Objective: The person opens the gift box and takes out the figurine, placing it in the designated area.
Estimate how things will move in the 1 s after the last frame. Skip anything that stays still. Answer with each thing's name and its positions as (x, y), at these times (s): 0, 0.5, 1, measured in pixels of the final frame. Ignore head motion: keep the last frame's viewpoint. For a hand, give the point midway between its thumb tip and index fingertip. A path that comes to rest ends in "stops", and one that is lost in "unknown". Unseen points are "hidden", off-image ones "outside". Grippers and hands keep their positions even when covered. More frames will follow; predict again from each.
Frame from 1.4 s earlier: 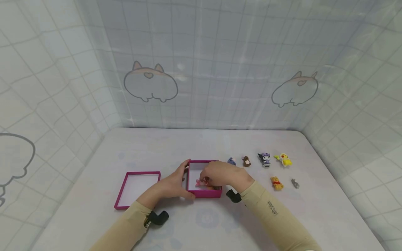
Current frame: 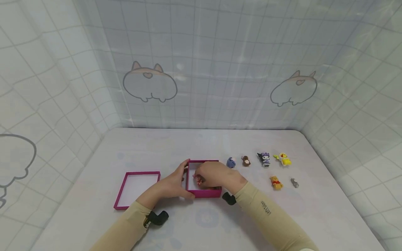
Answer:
pink Piglet figurine: (199, 180) (201, 175) (208, 172)
right hand: (193, 184) (194, 179) (199, 175)

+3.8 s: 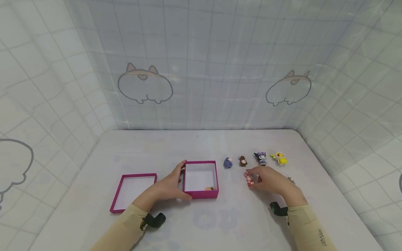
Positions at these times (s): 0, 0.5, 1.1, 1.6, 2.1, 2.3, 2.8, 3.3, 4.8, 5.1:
small orange-brown figurine: (209, 188) (209, 188) (209, 188) (209, 188) (209, 188) (209, 188) (206, 185) (202, 180) (202, 181) (201, 175)
right hand: (244, 182) (245, 182) (246, 178) (216, 175) (198, 183) (196, 188) (199, 191) (196, 188) (198, 185) (197, 180)

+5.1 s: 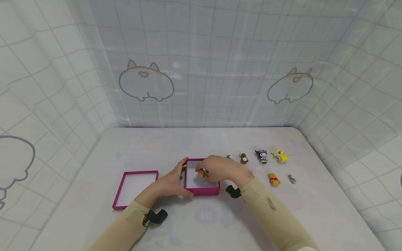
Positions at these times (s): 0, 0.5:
small orange-brown figurine: (203, 173) (211, 166)
right hand: (198, 177) (204, 170)

